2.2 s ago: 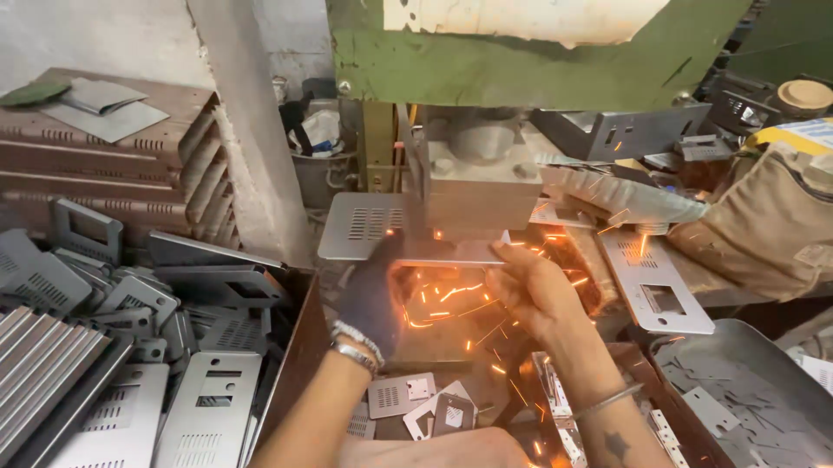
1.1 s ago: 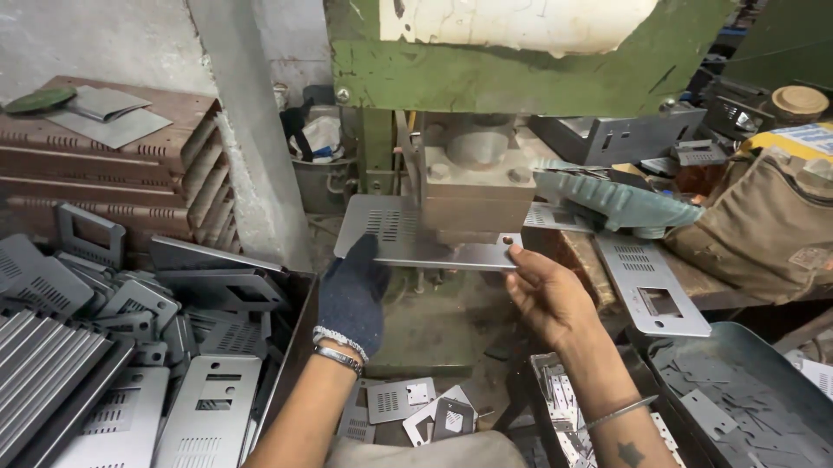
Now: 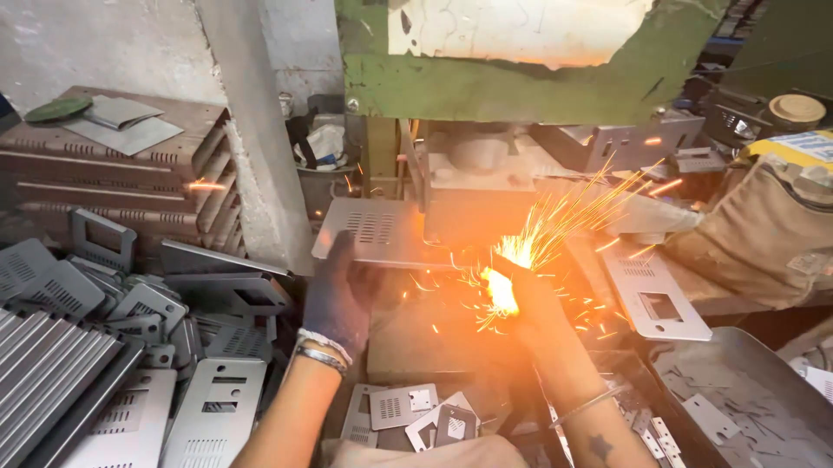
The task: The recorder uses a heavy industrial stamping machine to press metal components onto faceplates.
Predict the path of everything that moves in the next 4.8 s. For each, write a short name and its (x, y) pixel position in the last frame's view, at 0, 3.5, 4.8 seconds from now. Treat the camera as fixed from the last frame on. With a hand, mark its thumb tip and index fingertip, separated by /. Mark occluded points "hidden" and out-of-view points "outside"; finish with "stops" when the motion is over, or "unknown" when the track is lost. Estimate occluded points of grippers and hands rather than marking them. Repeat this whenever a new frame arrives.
vented silver metal faceplate: (406, 237) hidden (490, 381)
small square metal plate: hidden (539, 385) (494, 425)
right hand: (493, 255)/(481, 253) (567, 412)/(565, 354) (520, 404)/(512, 381)

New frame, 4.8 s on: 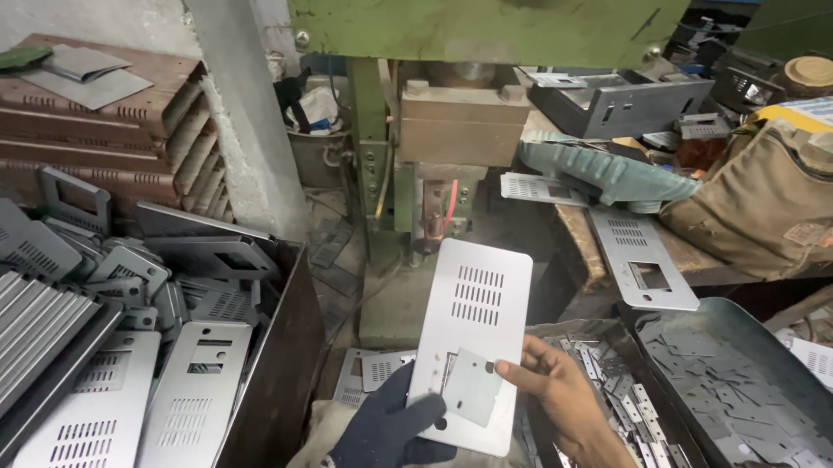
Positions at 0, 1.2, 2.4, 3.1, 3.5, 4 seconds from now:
vented silver metal faceplate: (470, 344) (464, 343) (494, 349) (479, 345) (483, 336) (475, 322)
small square metal plate: hidden hidden hidden hidden (592, 325) (484, 367)
left hand: (434, 398)/(440, 367) (431, 393)/(434, 364) (463, 407)/(468, 352) (451, 402)/(456, 351) (459, 392)/(458, 344) (444, 385)/(451, 344)
right hand: (499, 366)/(493, 344) (492, 355)/(488, 343) (779, 424)/(794, 431) (771, 405)/(795, 428) (648, 346)/(607, 342) (520, 354)/(533, 379)

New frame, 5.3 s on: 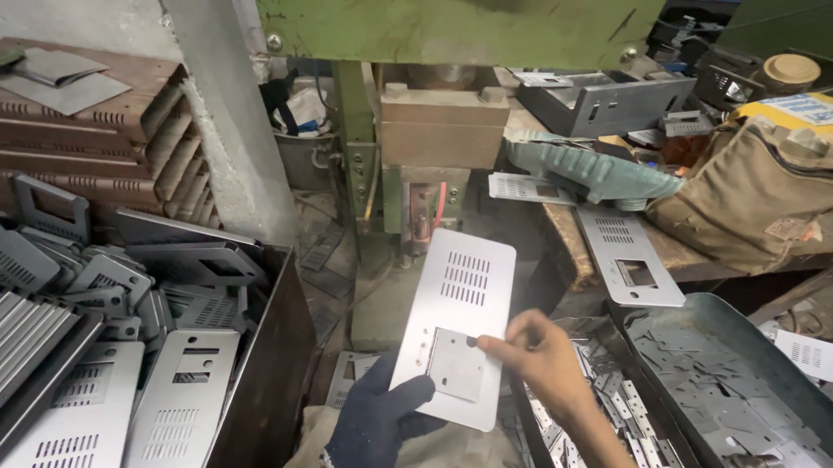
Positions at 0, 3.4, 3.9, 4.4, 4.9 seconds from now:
vented silver metal faceplate: (456, 328) (482, 293) (448, 230) (437, 228) (435, 222)
small square metal plate: (457, 364) (479, 330) (453, 242) (445, 239) (443, 229)
right hand: (483, 346)/(503, 358) (510, 311)/(515, 298) (480, 225)/(481, 220) (466, 214)/(467, 209) (470, 207)/(465, 204)

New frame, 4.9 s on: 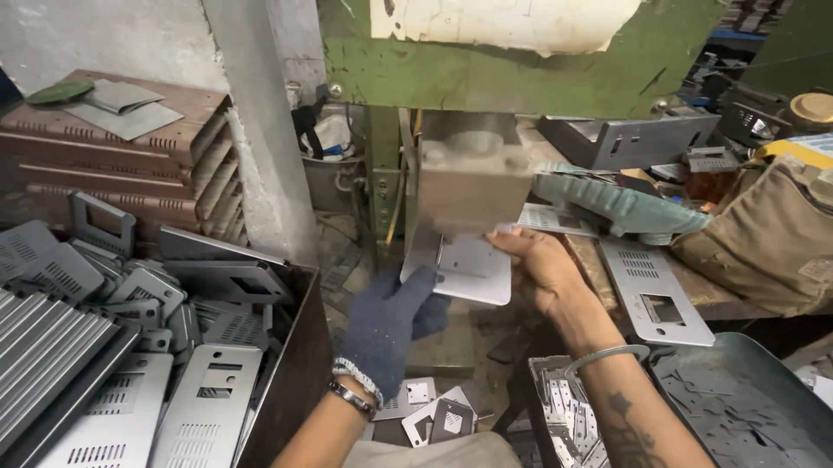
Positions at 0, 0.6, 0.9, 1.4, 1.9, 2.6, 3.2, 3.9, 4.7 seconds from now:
vented silver metal faceplate: (461, 250) (459, 245) (460, 247) (458, 234) (461, 247) (526, 312) hidden hidden hidden
small square metal plate: (469, 257) (469, 254) (469, 258) (468, 242) (466, 252) (519, 339) hidden hidden hidden
metal file with pale handle: hidden hidden hidden hidden hidden hidden (633, 466) (587, 429) (540, 392)
left hand: (425, 273)/(431, 276) (431, 269)/(437, 270) (430, 267)/(437, 269) (427, 258)/(433, 258) (428, 256)/(431, 254) (462, 350)/(471, 334) (428, 411)/(433, 396) (447, 428)/(454, 419) unknown
right hand: (494, 236)/(489, 233) (493, 231)/(505, 234) (497, 235)/(497, 231) (489, 222)/(492, 223) (496, 220)/(492, 217) (568, 308)/(549, 294) outside outside (579, 445)/(583, 423)

